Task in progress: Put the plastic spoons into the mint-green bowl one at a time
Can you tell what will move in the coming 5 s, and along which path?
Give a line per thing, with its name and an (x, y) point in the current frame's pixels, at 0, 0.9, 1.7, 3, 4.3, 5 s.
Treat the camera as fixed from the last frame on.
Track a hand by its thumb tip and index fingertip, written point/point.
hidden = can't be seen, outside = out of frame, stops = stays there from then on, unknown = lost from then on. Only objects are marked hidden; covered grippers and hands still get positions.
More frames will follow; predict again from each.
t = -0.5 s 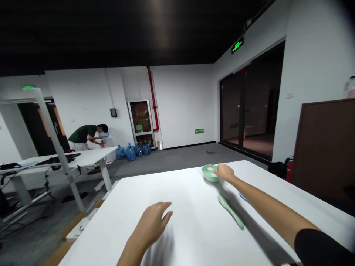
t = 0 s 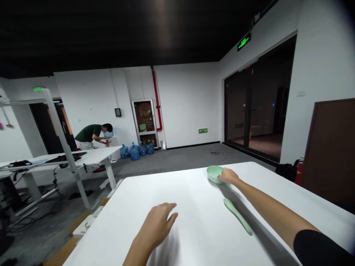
beige plastic spoon: (220, 177) (224, 181) (231, 180) (237, 174) hidden hidden
right hand: (219, 177)/(223, 175) (238, 209)/(236, 193) (228, 182)/(231, 181) (238, 177)/(246, 188) unknown

